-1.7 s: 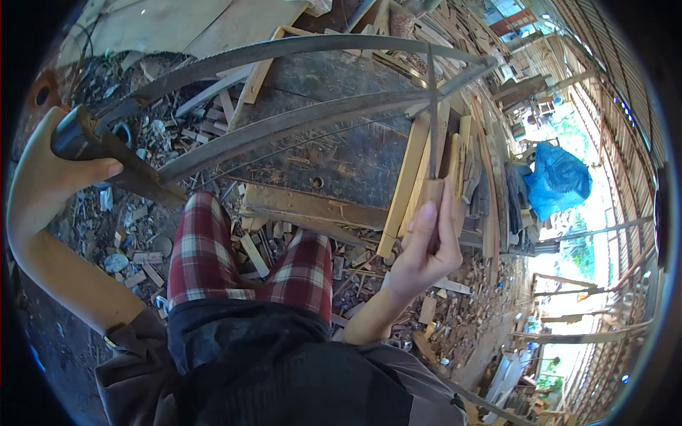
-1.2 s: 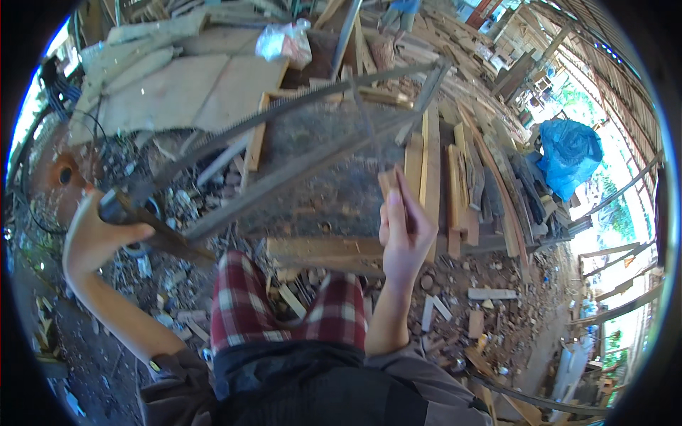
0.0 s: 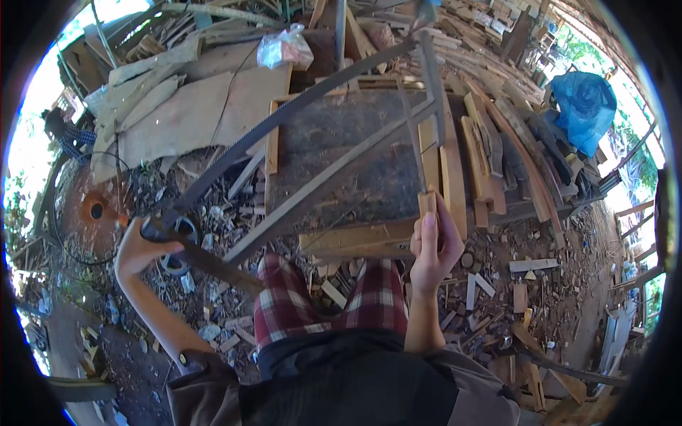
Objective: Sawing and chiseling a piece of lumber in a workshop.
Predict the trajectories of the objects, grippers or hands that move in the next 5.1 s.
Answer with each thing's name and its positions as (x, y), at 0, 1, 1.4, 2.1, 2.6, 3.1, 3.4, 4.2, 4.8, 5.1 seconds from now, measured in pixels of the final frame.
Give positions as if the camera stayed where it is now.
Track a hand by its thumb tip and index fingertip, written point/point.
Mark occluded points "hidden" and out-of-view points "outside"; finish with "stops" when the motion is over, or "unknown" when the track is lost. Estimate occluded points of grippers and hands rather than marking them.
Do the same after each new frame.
wooden frame saw: (325, 179) (309, 182) (316, 187) (301, 197) (276, 199) (271, 203) (264, 198) (120, 222) (194, 220) (214, 193)
metal file with wooden handle: (419, 170) (376, 133) (400, 186) (445, 210) (469, 132) hidden hidden hidden hidden hidden
left hand: (178, 243)/(156, 226) (166, 237)/(142, 218) (176, 240)/(156, 230) (200, 311)/(185, 306) (205, 324)/(194, 323) (209, 333)/(202, 336) (205, 337)/(193, 333) (149, 278)/(144, 275) (181, 181)/(189, 177) (216, 149)/(223, 153)
right hand: (429, 214)/(431, 189) (378, 167)/(394, 136) (419, 229)/(429, 200) (455, 223)/(435, 226) (464, 145)/(470, 154) (391, 126)/(400, 123) (329, 81)/(354, 82) (163, 88)/(173, 99) (211, 179)/(218, 165) (307, 203)/(321, 170)

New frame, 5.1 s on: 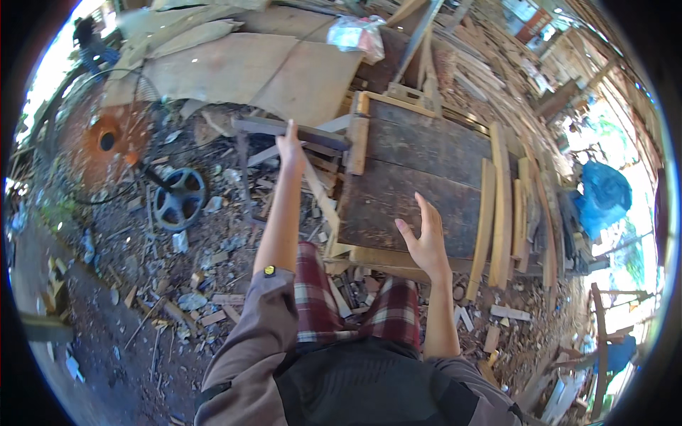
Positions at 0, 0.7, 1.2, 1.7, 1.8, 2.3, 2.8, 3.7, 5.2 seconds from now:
wooden frame saw: (275, 170) (296, 134) (316, 124) stops
flat yellowish plank: (484, 227) (484, 227) (484, 227) (484, 227) (484, 227) (484, 227) (484, 227) (458, 217) (485, 192)
left hand: (283, 118)/(284, 124) (320, 112)/(313, 113) (324, 132)/(317, 132) (355, 151)/(342, 132) (352, 151)/(340, 133) (345, 149)/(332, 136) (356, 151)/(343, 135) (358, 153)/(345, 135) (479, 216)/(479, 194)
right hand: (392, 223)/(413, 193) (400, 237)/(412, 212) (400, 237)/(412, 211) (393, 226)/(409, 203) (392, 227)/(408, 204) (390, 229)/(406, 205) (450, 243)/(456, 234) (433, 267)/(454, 254) (521, 221)/(539, 219)

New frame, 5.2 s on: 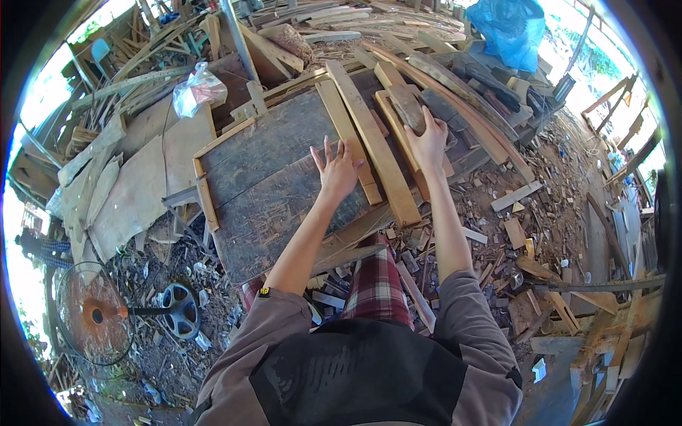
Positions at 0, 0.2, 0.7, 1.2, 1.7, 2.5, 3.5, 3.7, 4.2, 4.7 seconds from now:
wood block wrapped in sandpaper: (405, 104) (402, 109) (399, 141) (387, 136) (398, 145) stops
left hand: (359, 161)/(345, 142) (361, 158)/(348, 141) (359, 189)/(360, 182) (314, 220)/(316, 212) (316, 220)/(314, 210) stops
right hand: (408, 128)/(426, 109) (414, 129)/(420, 114) (420, 154)/(398, 142) (384, 154)/(392, 132) (382, 156)/(394, 132) (493, 162)/(499, 146) (491, 145)/(499, 140) (482, 155)/(488, 143) (469, 155)/(479, 142) (479, 146)/(488, 137)

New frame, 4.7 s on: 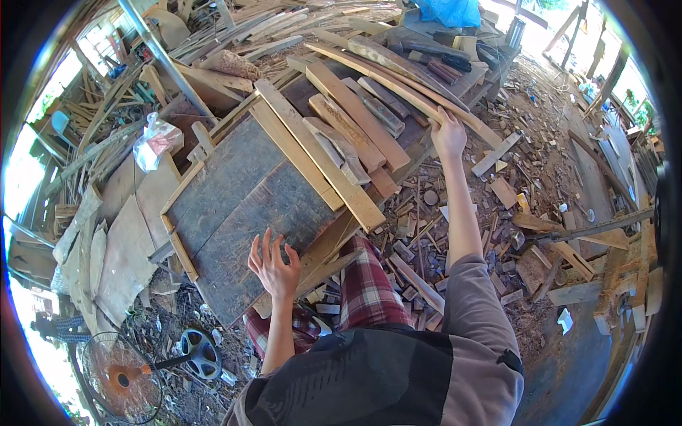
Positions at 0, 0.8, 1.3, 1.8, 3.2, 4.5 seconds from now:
long reddish wooden slat: (421, 83) (421, 83) (421, 83) (421, 83) (421, 83) (403, 76)
chisel with dark round handle: (378, 110) (384, 110) (446, 177) (278, 252) (212, 324) (243, 252)
short lumber piece with chiseled groove: (347, 132) (347, 132) (347, 132) (347, 132) (250, 236) (261, 241)
left hand: (286, 248)/(280, 239) (285, 247)/(280, 237) (311, 238)/(283, 218) (284, 229)/(272, 245) (216, 297)/(219, 315) (252, 257)/(231, 242)
right hand: (433, 119)/(441, 108) (387, 121)/(402, 121) (473, 187)/(461, 182) (378, 166)/(386, 147) (297, 230)/(282, 202) (469, 116)/(474, 114)

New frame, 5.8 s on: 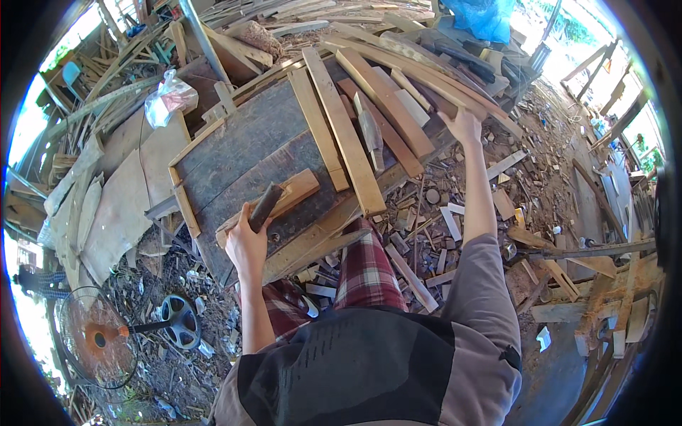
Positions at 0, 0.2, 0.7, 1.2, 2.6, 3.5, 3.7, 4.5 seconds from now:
left hand: (269, 219)/(246, 203) (270, 220)/(248, 206) (269, 219)/(245, 203) (269, 216)/(247, 203) (269, 220)/(247, 202) (267, 220)/(247, 207) (265, 221)/(245, 204) (256, 227)/(239, 206)
right hand: (446, 114)/(461, 112) (435, 115)/(461, 109) (413, 132)/(431, 125) (414, 129)/(431, 115) (339, 167)/(345, 155) (386, 145)/(396, 146) (385, 147)/(396, 144) (391, 249)/(392, 249)

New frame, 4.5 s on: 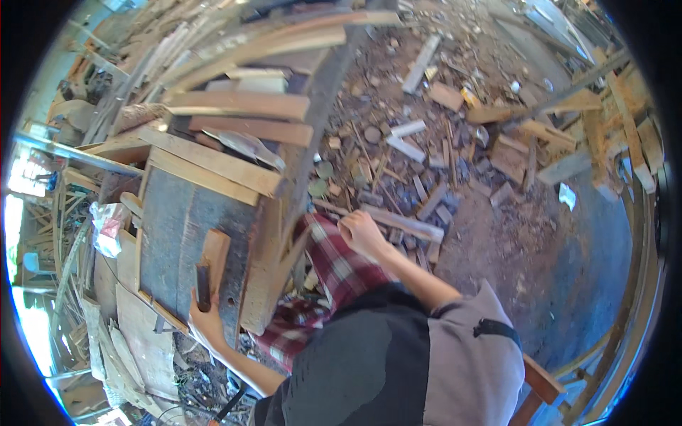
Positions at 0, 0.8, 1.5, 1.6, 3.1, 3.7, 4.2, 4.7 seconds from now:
chisel with dark round handle: (202, 292) (195, 307) (169, 340) (169, 340) (219, 290) (198, 227) (201, 201) (198, 198)
short grey-brown wooden batten: hidden (435, 200) (425, 204) (432, 202) (396, 156) (339, 117) (305, 89) (307, 53)
left hand: (216, 299)/(193, 292) (204, 298)/(192, 308) (178, 328)/(175, 333) (177, 331)/(175, 337) (230, 287)/(212, 286) (208, 231)/(196, 232) (208, 204)/(200, 206) (204, 198)/(201, 204)
right hand: (343, 229)/(345, 227) (411, 274)/(415, 274) (409, 231)/(420, 231) (411, 219)/(425, 226) (407, 187)/(413, 172) (321, 194)/(323, 162) (268, 192)/(274, 147) (236, 203)/(242, 138)

